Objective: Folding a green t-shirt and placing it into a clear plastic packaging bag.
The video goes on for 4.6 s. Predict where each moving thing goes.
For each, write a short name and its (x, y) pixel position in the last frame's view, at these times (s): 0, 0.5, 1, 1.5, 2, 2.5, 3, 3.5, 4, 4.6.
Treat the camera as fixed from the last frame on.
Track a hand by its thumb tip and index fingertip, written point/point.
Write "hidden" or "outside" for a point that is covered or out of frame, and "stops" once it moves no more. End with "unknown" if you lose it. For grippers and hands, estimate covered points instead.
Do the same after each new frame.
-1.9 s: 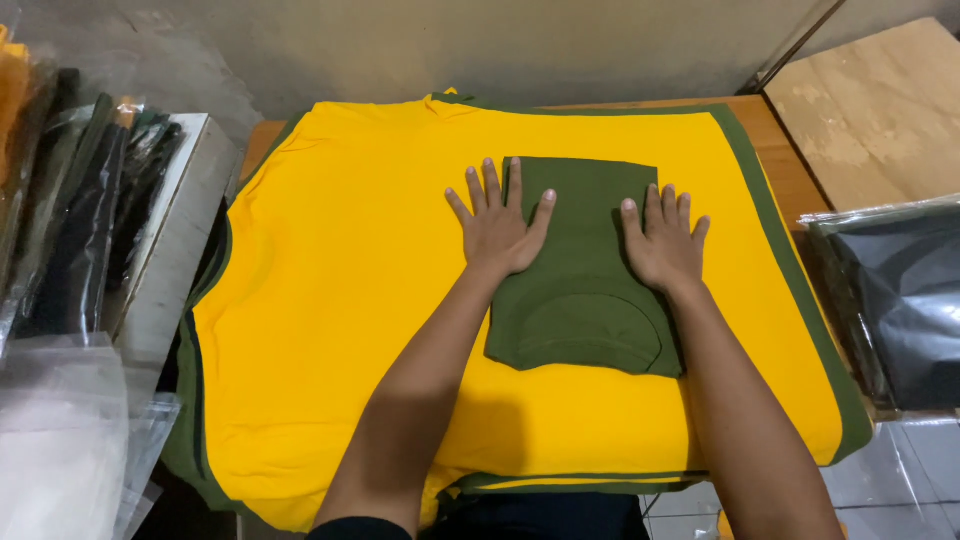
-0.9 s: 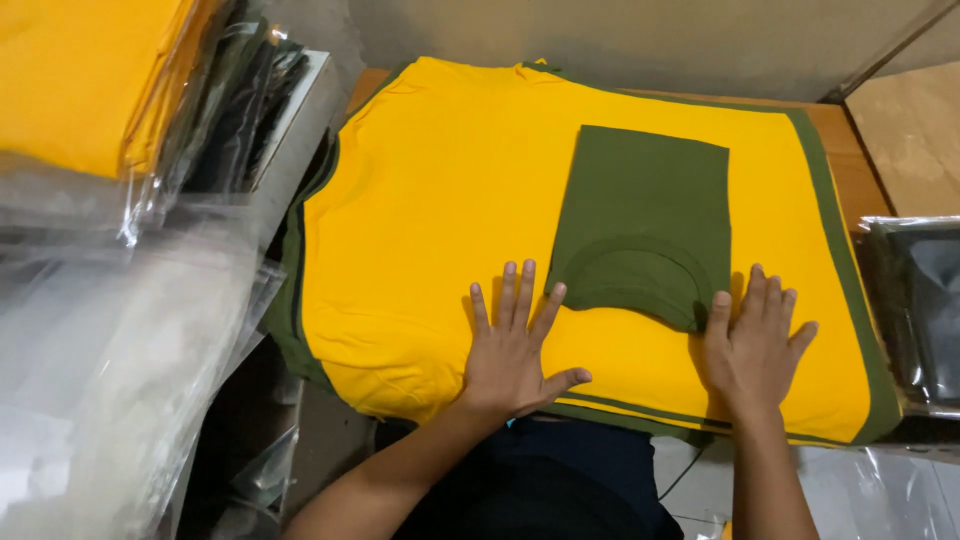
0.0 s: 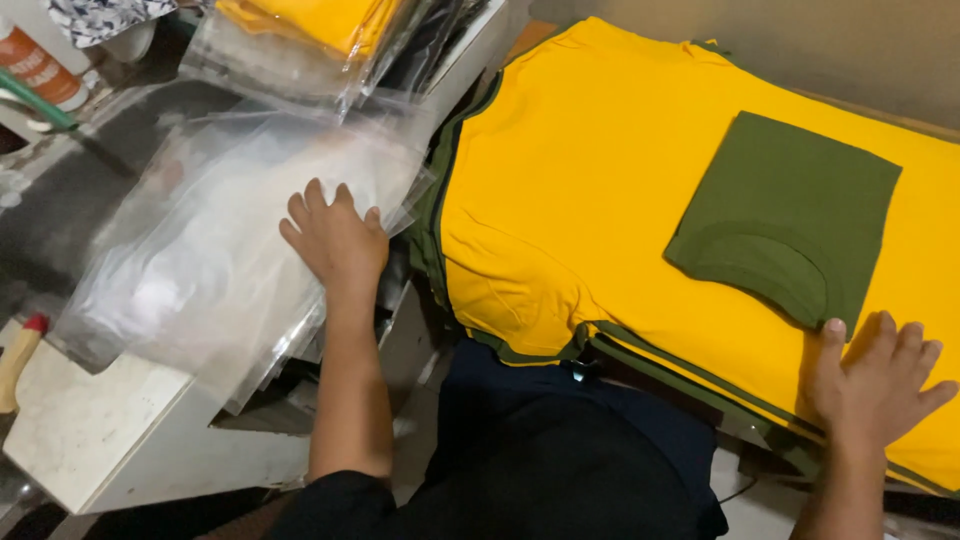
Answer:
folded green t-shirt: (789, 218) (789, 218) (789, 218) (789, 218) (789, 218) (792, 213) (807, 194) (800, 170) (753, 165) (730, 198)
clear plastic packaging bag: (247, 247) (258, 254) (515, 193) (648, 125) (635, 93) (616, 96) (603, 109) stops
left hand: (370, 211)/(343, 194) (385, 232)/(384, 219) (594, 220)/(602, 203) (681, 188)/(697, 182) (591, 126)/(627, 139) (620, 116)/(642, 113) (759, 168)/(721, 151) (784, 140)/(771, 93) (745, 166)/(741, 105) (731, 62)/(709, 87)
right hand: (836, 325)/(880, 321) (841, 323)/(878, 325) (839, 322)/(881, 320) (839, 318)/(881, 311) (857, 297)/(894, 294) (860, 196)/(862, 219) (879, 182)/(864, 177) (841, 165)/(865, 132) (739, 126)/(747, 86) (741, 174)/(729, 135)

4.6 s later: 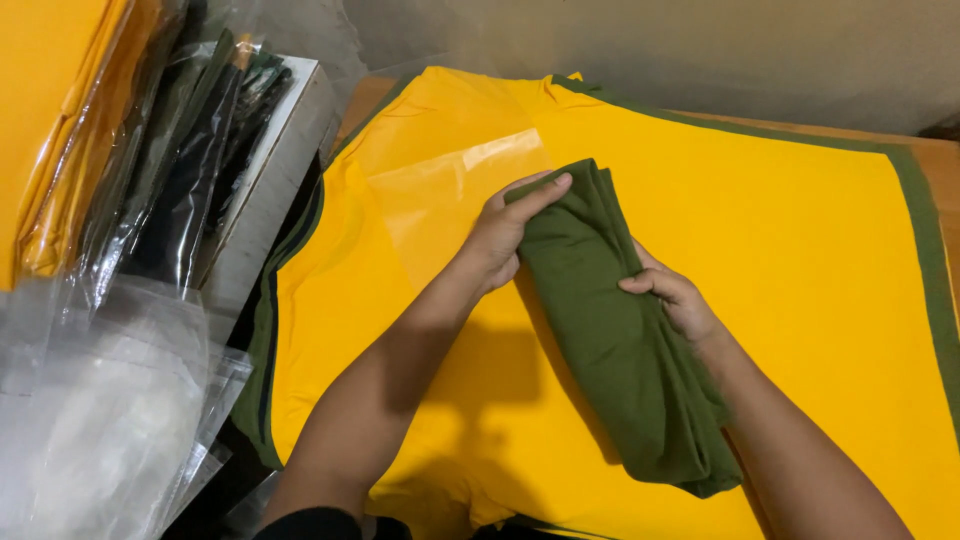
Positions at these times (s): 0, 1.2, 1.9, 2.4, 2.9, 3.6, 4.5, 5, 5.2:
folded green t-shirt: (618, 330) (635, 339) (634, 330) (647, 302) (671, 283) (710, 269) (677, 310) (695, 295) (700, 300)
clear plastic packaging bag: (458, 187) (480, 177) (549, 166) (601, 165) (665, 237) (721, 270) (688, 285) (703, 293) (703, 294)
left hand: (574, 172)/(566, 175) (478, 223)/(484, 218) (574, 243)/(580, 224) (598, 223)/(498, 163) (693, 335)/(670, 271) (636, 256)/(619, 291) (602, 273)/(603, 243) (604, 205)/(607, 207) (599, 201)/(600, 207)
right hand: (627, 282)/(606, 220) (627, 293)/(604, 213) (624, 283)/(606, 211) (657, 258)/(653, 182) (698, 237)/(701, 173) (732, 226)/(746, 149) (696, 261)/(698, 170) (688, 253)/(700, 180) (680, 254)/(723, 184)

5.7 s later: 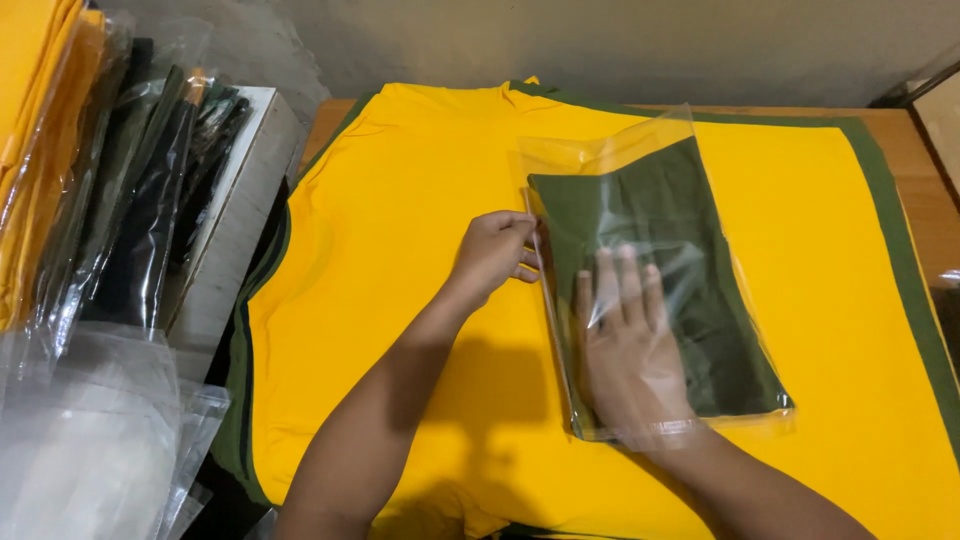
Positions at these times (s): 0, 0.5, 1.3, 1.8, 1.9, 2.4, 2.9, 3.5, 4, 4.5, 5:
folded green t-shirt: (654, 293) (651, 295) (632, 279) (633, 279) (623, 285) (605, 272) (587, 240) (591, 243) (589, 262) (564, 295) (553, 290)
clear plastic packaging bag: (648, 285) (650, 286) (630, 273) (630, 270) (620, 274) (602, 275) (595, 266) (598, 268) (606, 291) (593, 302) (582, 301)
left hand: (530, 221)/(540, 231) (525, 240)/(531, 239) (538, 271)/(525, 301) (555, 370)/(549, 380) (550, 371)/(546, 381) (531, 386)/(527, 397) (535, 380)/(531, 389) (540, 378)/(535, 388) (561, 410)/(552, 423) (529, 289)/(542, 289) (502, 168)/(505, 174)
right hand: (594, 326)/(587, 270) (559, 263)/(596, 201) (542, 266)/(581, 206) (562, 290)/(625, 204) (554, 300)/(607, 209) (522, 288)/(578, 198) (511, 257)/(562, 171) (542, 269)/(618, 207) (570, 336)/(623, 266) (618, 335)/(588, 273) (599, 330)/(607, 240)

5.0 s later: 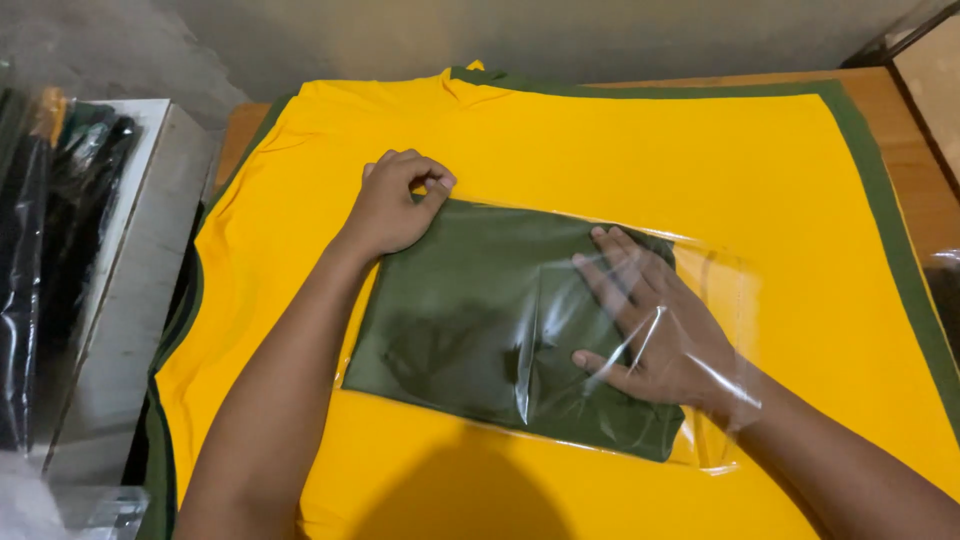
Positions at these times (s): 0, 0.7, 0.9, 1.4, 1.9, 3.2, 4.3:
folded green t-shirt: (518, 322) (513, 309) (513, 305) (505, 312) (508, 306) (578, 270) (556, 261)
clear plastic packaging bag: (552, 330) (550, 332) (548, 329) (539, 331) (538, 318) (594, 277) (571, 280)
left hand: (446, 180)/(452, 185) (446, 182)/(436, 198) (444, 181)/(437, 197) (439, 178)/(432, 192) (441, 144)/(437, 137) outside/(724, 481) (579, 517)/(539, 457)
right hand: (574, 364)/(573, 259) (550, 391)/(576, 266) (551, 390)/(580, 264) (566, 384)/(606, 263) (578, 417)/(558, 268) (572, 360)/(570, 268) (517, 333)/(541, 240)

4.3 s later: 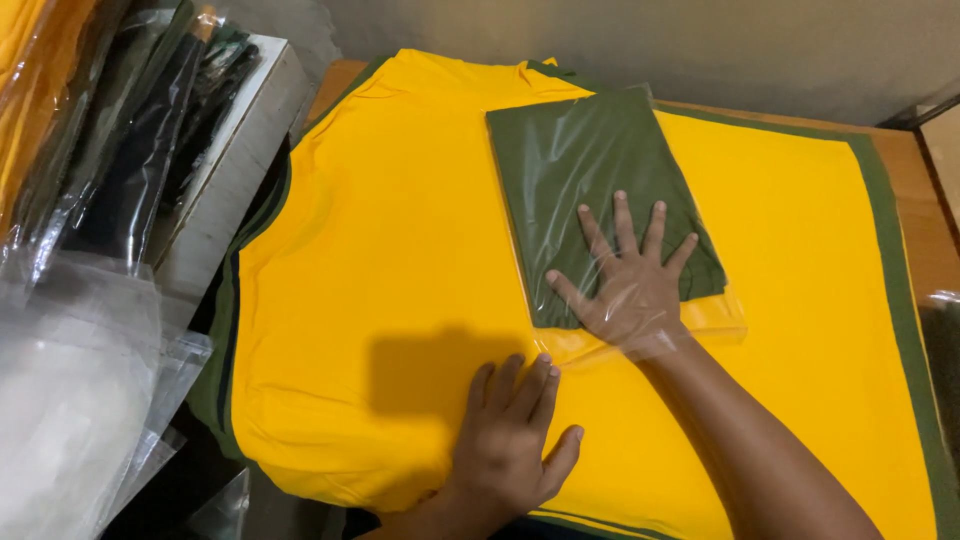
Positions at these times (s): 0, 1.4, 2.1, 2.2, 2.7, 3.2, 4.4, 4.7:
folded green t-shirt: (600, 210) (596, 242) (601, 327) (600, 322) (593, 375) (595, 367) outside outside
clear plastic packaging bag: (609, 229) (610, 266) (622, 341) (621, 336) (611, 377) (615, 370) outside outside
left hand: (579, 428)/(554, 371) (619, 488)/(595, 421) (527, 335)/(524, 290) (521, 350)/(512, 298) (510, 424)/(492, 406) (505, 413)/(504, 360) outside outside
right hand: (550, 277)/(584, 206) (666, 407)/(685, 385) (751, 410)/(770, 423) (741, 397)/(761, 412) (742, 359)/(767, 375) (735, 356)/(745, 377) unknown

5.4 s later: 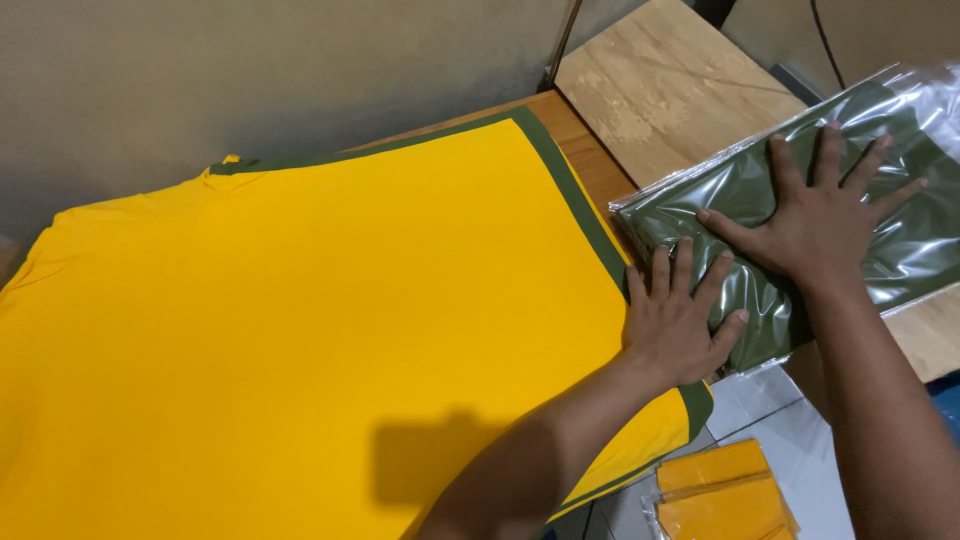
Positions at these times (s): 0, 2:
right hand: (706, 216)/(778, 131) (572, 352)/(585, 336)

